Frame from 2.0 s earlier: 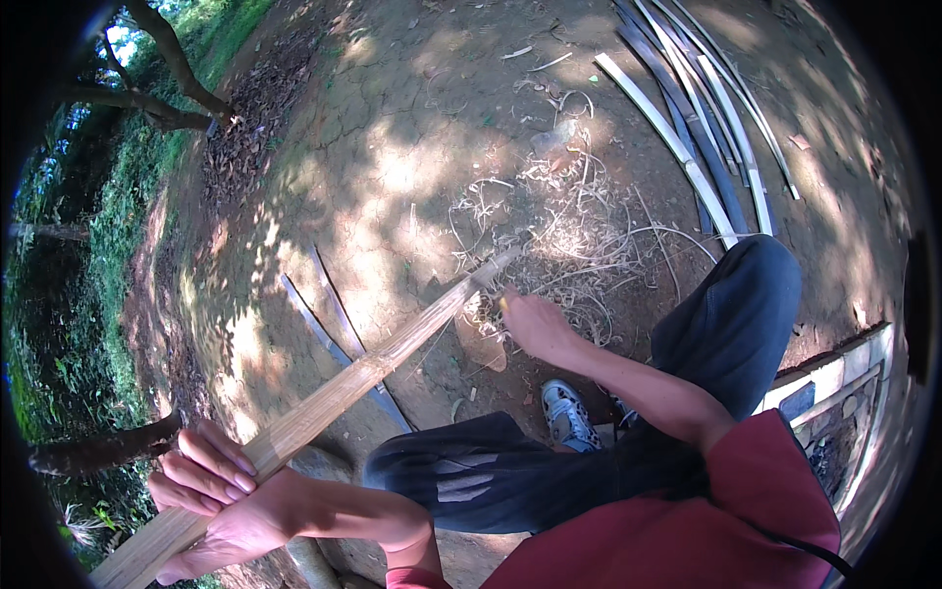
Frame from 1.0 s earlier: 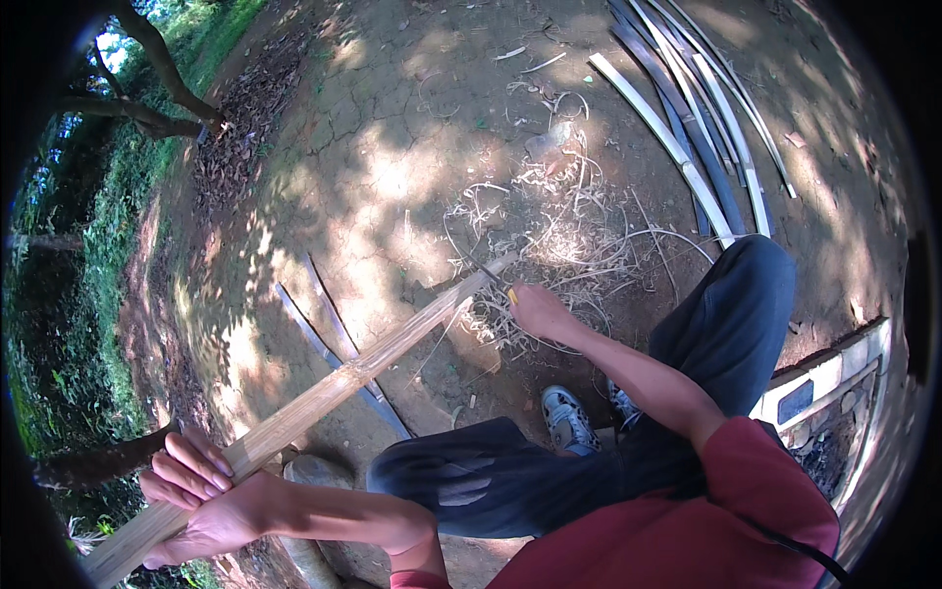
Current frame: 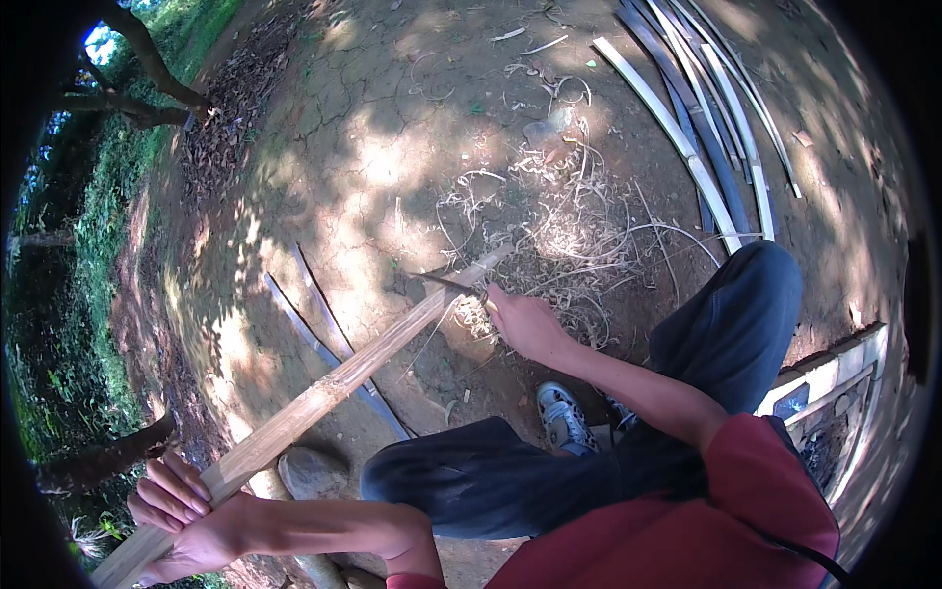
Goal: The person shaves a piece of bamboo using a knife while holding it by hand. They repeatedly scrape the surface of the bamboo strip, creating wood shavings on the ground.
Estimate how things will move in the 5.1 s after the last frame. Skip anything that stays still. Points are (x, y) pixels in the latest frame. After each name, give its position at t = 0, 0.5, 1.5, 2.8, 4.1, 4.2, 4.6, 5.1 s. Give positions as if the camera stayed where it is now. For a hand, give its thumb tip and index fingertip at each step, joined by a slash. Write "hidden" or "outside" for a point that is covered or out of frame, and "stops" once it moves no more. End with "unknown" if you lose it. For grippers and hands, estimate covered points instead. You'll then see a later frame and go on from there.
long pale bamboo strip: (306, 409) (304, 409) (330, 451) (336, 502) (367, 479) (372, 479) (368, 491) (348, 502)
yellow-handled knife: (473, 293) (511, 276) (470, 316) (460, 382) (481, 359) (470, 372) (501, 339) (499, 318)
left hand: (143, 578)/(176, 530) (141, 573)/(174, 529) outside unknown
right hand: (500, 305)/(507, 295) (516, 290)/(521, 279) (487, 343)/(501, 331) (491, 402)/(499, 373) (506, 385)/(518, 366) (507, 386)/(520, 367) (510, 377)/(520, 356) (520, 337)/(531, 326)

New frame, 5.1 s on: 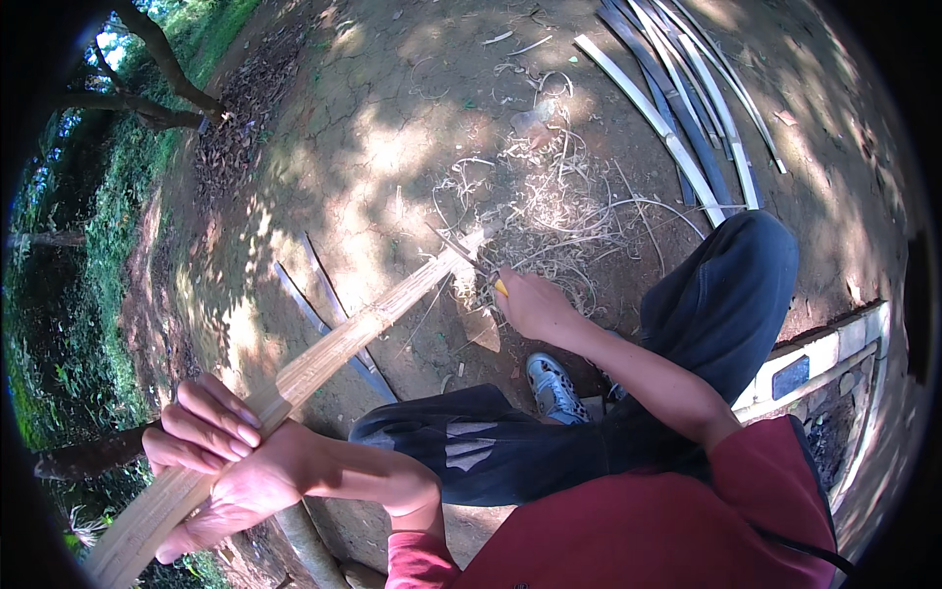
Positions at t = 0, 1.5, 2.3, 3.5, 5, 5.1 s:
long pale bamboo strip: (319, 362) (319, 318) (314, 335) (312, 322) (300, 338) (305, 336)
yellow-handled knife: (486, 272) (455, 269) (453, 273) (468, 261) (455, 273) (452, 279)
left hand: (174, 563)/(209, 467) (210, 381)/(272, 342) (222, 364)/(277, 359) (222, 347)/(276, 353) (222, 351)/(266, 362) (223, 349)/(268, 359)
right hand: (504, 289)/(516, 281) (470, 289)/(482, 280) (469, 297)/(482, 286) (480, 284)/(491, 275) (469, 289)/(476, 277) (473, 290)/(480, 279)

